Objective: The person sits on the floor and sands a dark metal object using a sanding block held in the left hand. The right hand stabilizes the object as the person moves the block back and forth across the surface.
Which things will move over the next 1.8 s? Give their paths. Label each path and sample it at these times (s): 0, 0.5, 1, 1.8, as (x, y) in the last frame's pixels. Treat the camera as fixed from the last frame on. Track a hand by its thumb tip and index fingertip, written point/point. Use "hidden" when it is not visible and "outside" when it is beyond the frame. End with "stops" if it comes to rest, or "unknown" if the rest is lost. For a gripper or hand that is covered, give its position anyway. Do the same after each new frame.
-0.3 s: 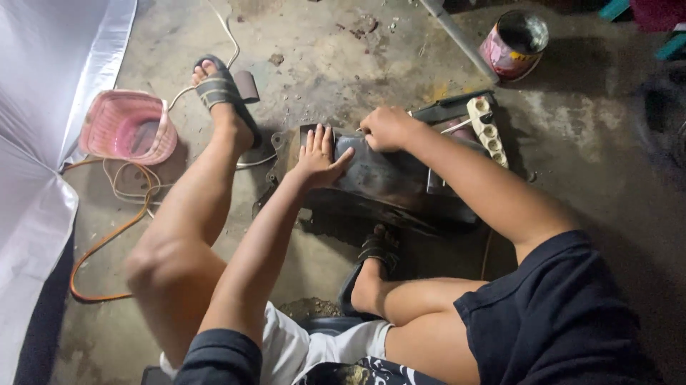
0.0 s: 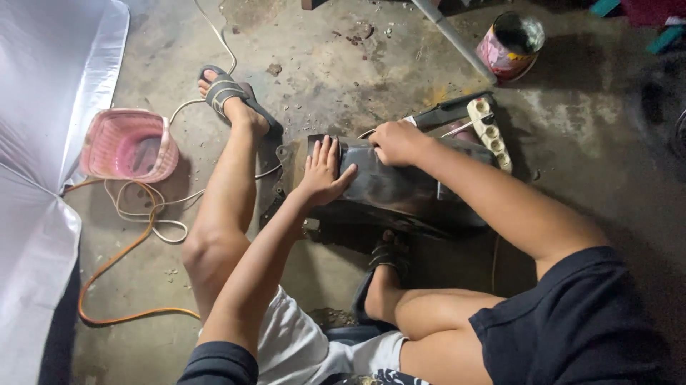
dark sanding block: (322, 151) (324, 167) (318, 165) (329, 162)
left hand: (355, 168)/(334, 140) (357, 190)/(337, 156) (346, 187)/(332, 155) (351, 187)/(339, 153)

